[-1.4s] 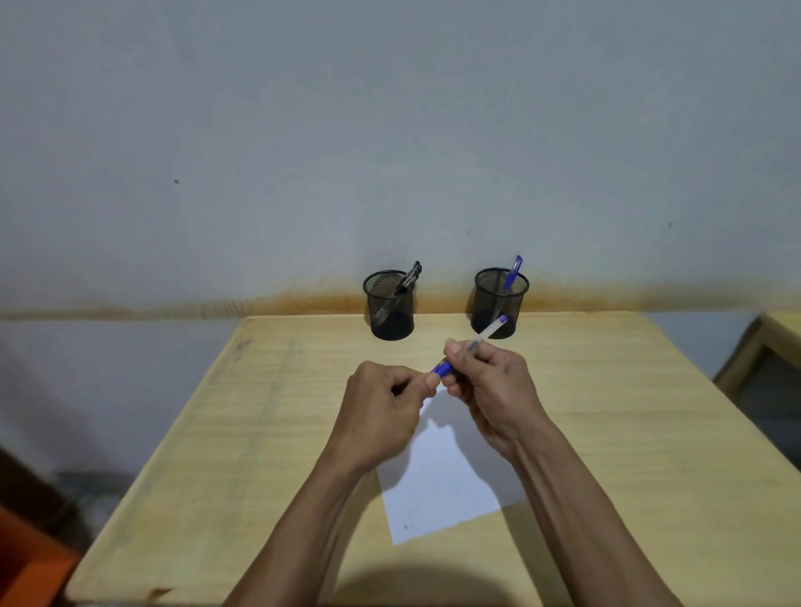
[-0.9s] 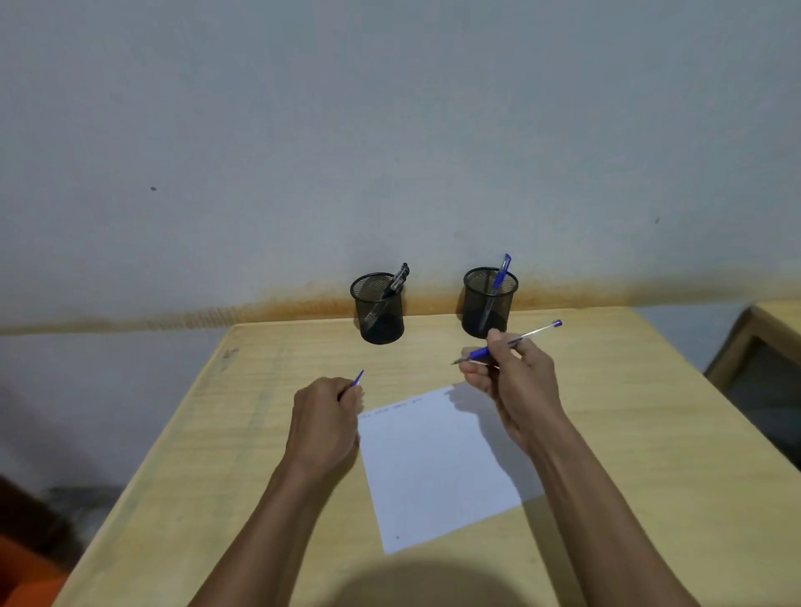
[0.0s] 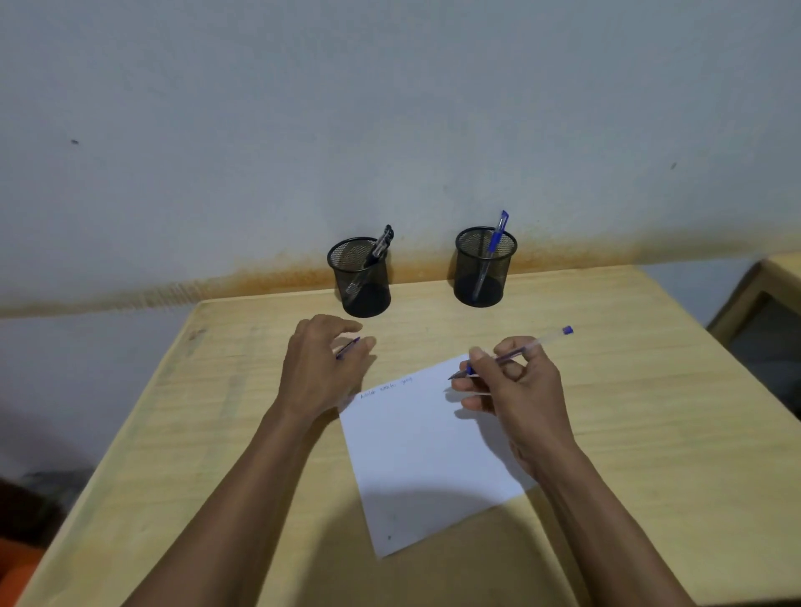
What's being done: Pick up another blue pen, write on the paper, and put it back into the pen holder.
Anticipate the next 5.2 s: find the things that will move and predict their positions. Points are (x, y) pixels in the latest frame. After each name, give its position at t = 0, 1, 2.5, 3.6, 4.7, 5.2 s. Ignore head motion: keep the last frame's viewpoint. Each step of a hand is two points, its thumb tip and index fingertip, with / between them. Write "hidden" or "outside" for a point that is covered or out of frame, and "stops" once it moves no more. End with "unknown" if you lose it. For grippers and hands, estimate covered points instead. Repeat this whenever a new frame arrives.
blue pen with clear barrel: (511, 354) (466, 365) (483, 362) (483, 363) (518, 352) (505, 353)
left hand: (370, 339)/(360, 330) (396, 385)/(395, 380) (397, 387)/(396, 383) (397, 388)/(398, 384) (380, 368)/(379, 361) (345, 347)/(347, 356)
right hand: (474, 349)/(491, 354) (419, 382)/(435, 380) (433, 380)/(450, 378) (437, 376)/(456, 376) (463, 343)/(480, 348) (452, 344)/(467, 345)

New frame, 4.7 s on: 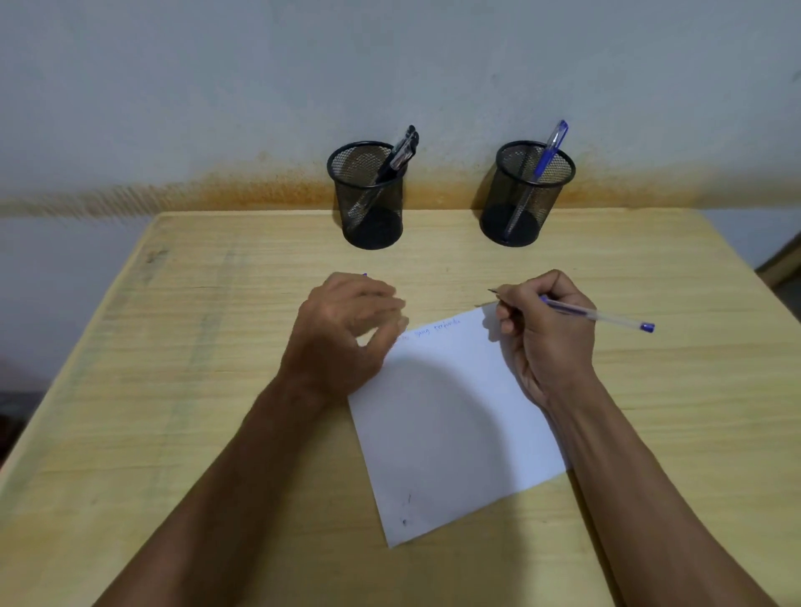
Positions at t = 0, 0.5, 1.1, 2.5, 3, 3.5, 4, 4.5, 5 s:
blue pen with clear barrel: (573, 309) (556, 308) (656, 364) (533, 309) (605, 256) (716, 58) (559, 169) (560, 177) (555, 178)
blue pen cap: hidden (361, 286) (431, 344) (431, 363) (550, 294) (756, 42) (589, 136) (591, 148) (592, 145)
left hand: (394, 316)/(393, 307) (349, 286)/(350, 297) (399, 342)/(416, 339) (413, 355)/(432, 377) (542, 263)/(535, 324) (558, 182)/(500, 146) (561, 178)/(515, 152) (567, 177)/(517, 152) (561, 187)/(495, 143)
right hand: (499, 291)/(526, 300) (487, 292)/(507, 295) (526, 333)/(549, 348) (618, 301)/(696, 276) (564, 277)/(562, 268) (707, 52)/(717, 63) (562, 151)/(571, 156) (557, 149)/(570, 160) (593, 134)/(612, 138)

